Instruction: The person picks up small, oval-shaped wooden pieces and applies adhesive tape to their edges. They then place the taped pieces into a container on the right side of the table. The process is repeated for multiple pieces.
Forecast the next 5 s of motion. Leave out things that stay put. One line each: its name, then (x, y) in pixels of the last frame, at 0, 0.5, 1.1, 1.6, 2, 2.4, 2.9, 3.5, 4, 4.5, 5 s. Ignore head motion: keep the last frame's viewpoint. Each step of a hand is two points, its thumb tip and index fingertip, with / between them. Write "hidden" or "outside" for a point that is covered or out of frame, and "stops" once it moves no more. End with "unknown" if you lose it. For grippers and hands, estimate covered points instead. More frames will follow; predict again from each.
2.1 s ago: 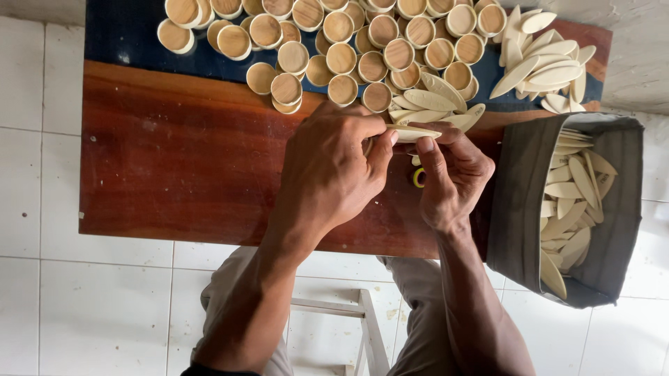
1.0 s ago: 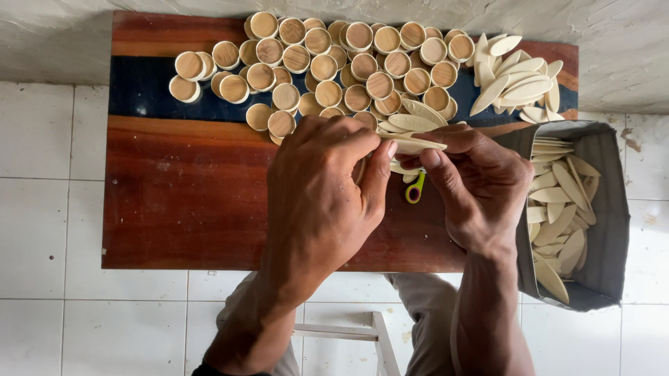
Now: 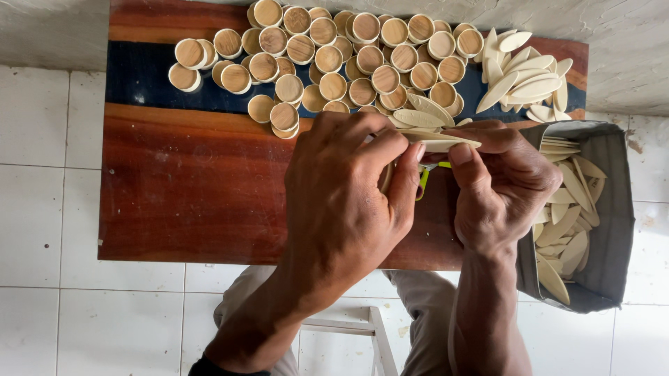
left hand: (420, 143)/(402, 163) (422, 141)/(407, 159) (421, 144)/(406, 160) (419, 141)/(403, 160) (419, 143)/(404, 160) (418, 145)/(404, 162) (424, 150)/(409, 161) (427, 150)/(411, 161) (427, 149)/(415, 159) (423, 151)/(420, 158) (424, 151)/(410, 168)
right hand: (460, 146)/(454, 145) (466, 149)/(462, 146) (467, 150)/(465, 149) (469, 156)/(465, 146) (453, 146)/(455, 141) (451, 145)/(455, 141) (460, 154)/(465, 141) (462, 160)/(467, 148) (466, 167)/(473, 150) (468, 172)/(476, 154) (454, 165)/(465, 159)

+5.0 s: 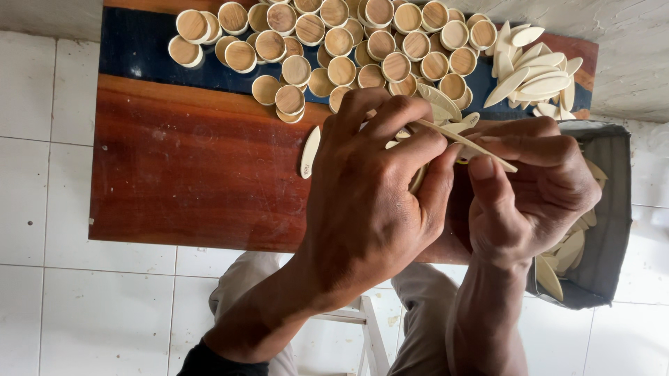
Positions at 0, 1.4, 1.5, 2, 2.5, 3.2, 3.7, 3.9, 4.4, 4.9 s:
oval wooden piece: (467, 144) (455, 124) (453, 123) (451, 120) (447, 135) (487, 157) (488, 157) (490, 158) (490, 160) (485, 158)
roll of adhesive tape: (414, 169) (390, 144) (388, 140) (399, 134) (387, 151) (388, 159) stops
left hand: (454, 140)/(436, 159) (446, 156)/(409, 130) (426, 148)/(405, 115) (413, 138)/(424, 101) (451, 150)/(424, 136) (450, 161)/(430, 156) (448, 161)/(420, 156) (447, 163)/(419, 144) (447, 163)/(417, 141) (447, 152)/(423, 162)
right hand: (480, 158)/(489, 152) (505, 151)/(508, 134) (502, 149)/(504, 135) (496, 143)/(498, 128) (494, 144)/(495, 132) (495, 154)/(497, 151) (497, 154)/(501, 155) (499, 153)/(502, 154) (499, 157)/(504, 155) (492, 155)/(499, 152)

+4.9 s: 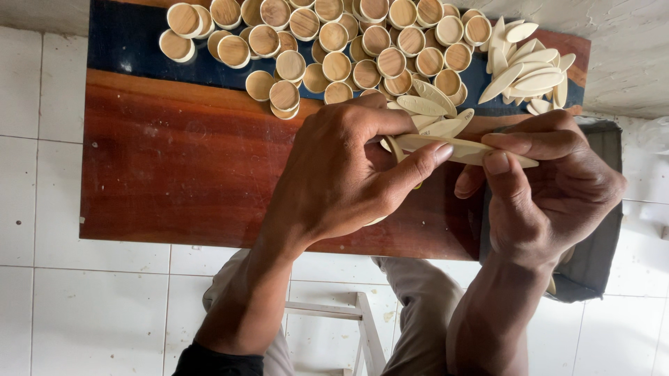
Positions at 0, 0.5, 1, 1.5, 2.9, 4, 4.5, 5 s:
oval wooden piece: (482, 154) (470, 152) (477, 152) (471, 150) (472, 155) (470, 160) (496, 167) (482, 153)
roll of adhesive tape: (385, 154) (386, 152) (389, 142) (386, 142) (391, 144) (403, 155) (416, 153) (408, 151)
left hand: (444, 148)/(420, 158) (441, 148)/(414, 146) (422, 154)/(401, 146) (417, 145)/(404, 150) (416, 141)/(399, 152) (425, 141)/(413, 149) (441, 178)/(426, 140) (424, 134)/(420, 124)
right hand: (489, 151)/(496, 148) (454, 146)/(456, 142) (463, 145)/(466, 144) (466, 145)/(472, 144) (469, 149)/(474, 150) (443, 150)/(450, 149) (465, 153)/(470, 143) (462, 140)/(458, 129)

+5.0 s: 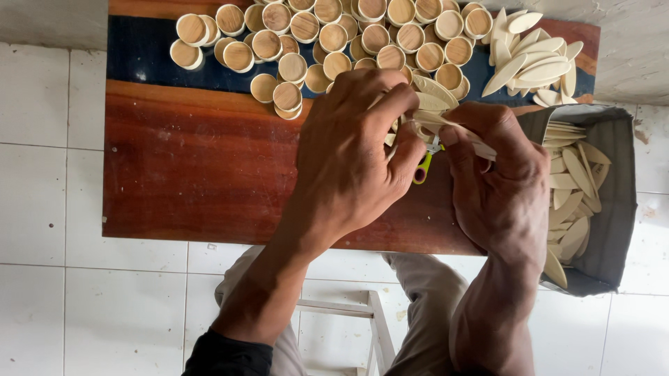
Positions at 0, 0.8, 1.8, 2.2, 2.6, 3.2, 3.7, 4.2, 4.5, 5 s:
oval wooden piece: (470, 140) (452, 155) (455, 153) (448, 150) (451, 143) (459, 137) (469, 132) (483, 138) stops
roll of adhesive tape: (397, 141) (382, 155) (384, 155) (385, 156) (386, 152) (395, 149) (405, 131) (414, 128) (410, 126) (407, 125)
left hand: (413, 124)/(408, 114) (405, 145)/(381, 158) (407, 148)/(382, 158) (406, 143)/(393, 164) (413, 138)/(396, 153) (422, 137)/(409, 146) (426, 132)/(425, 122) (435, 124)/(437, 117) (431, 120)/(433, 124) (432, 116)/(437, 116)
right hand: (451, 129)/(448, 118) (434, 148)/(418, 153) (427, 146)/(421, 151) (434, 142)/(425, 149) (434, 140)/(427, 152) (438, 130)/(435, 144) (445, 121)/(441, 133) (450, 116)/(450, 128) (449, 116)/(451, 128) (450, 109)/(452, 130)

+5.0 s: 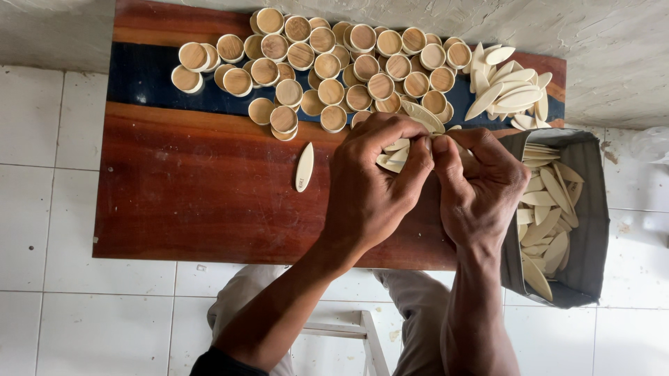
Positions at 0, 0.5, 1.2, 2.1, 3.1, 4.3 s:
oval wooden piece: (465, 159) (462, 157) (459, 159) (465, 157) (433, 135) (434, 154)
left hand: (423, 141)/(427, 141) (418, 143)/(420, 144) (415, 143)/(416, 146) (427, 143)/(431, 147) (420, 140)/(414, 135) (421, 144)/(414, 158)
right hand: (438, 134)/(440, 153) (435, 135)/(437, 152) (433, 138)/(435, 150) (446, 136)/(444, 148) (444, 129)/(436, 131) (447, 128)/(429, 137)

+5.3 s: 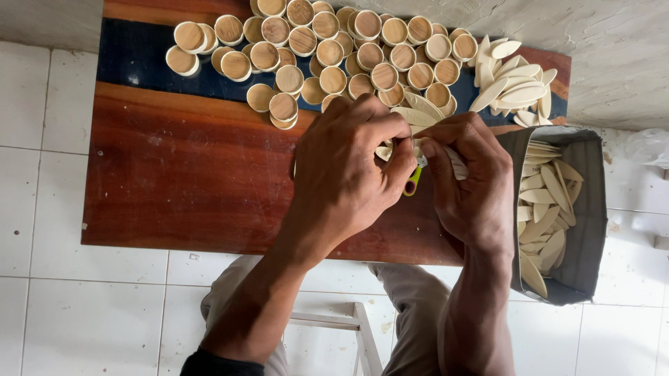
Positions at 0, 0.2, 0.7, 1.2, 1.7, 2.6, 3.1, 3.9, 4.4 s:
oval wooden piece: (452, 159) (453, 162) (426, 149) (428, 143) (430, 137) (437, 130) (438, 132) (438, 123) (438, 121)
roll of adhesive tape: (387, 153) (388, 153) (384, 140) (386, 140) (386, 136) (391, 136) (402, 144) (401, 143) (392, 136)
left hand: (407, 138)/(402, 145) (407, 140)/(403, 147) (418, 132)/(414, 142) (425, 131)/(414, 127) (426, 128)/(414, 136) (428, 126)/(420, 124) (425, 151)/(408, 142) (412, 139)/(409, 151) (430, 132)/(405, 104)
right hand: (429, 140)/(423, 145) (429, 146)/(425, 151) (433, 129)/(422, 129) (441, 128)/(425, 125) (444, 126)/(428, 122) (444, 132)/(429, 116) (455, 124)/(437, 130) (459, 120)/(447, 109) (469, 121)/(452, 113)

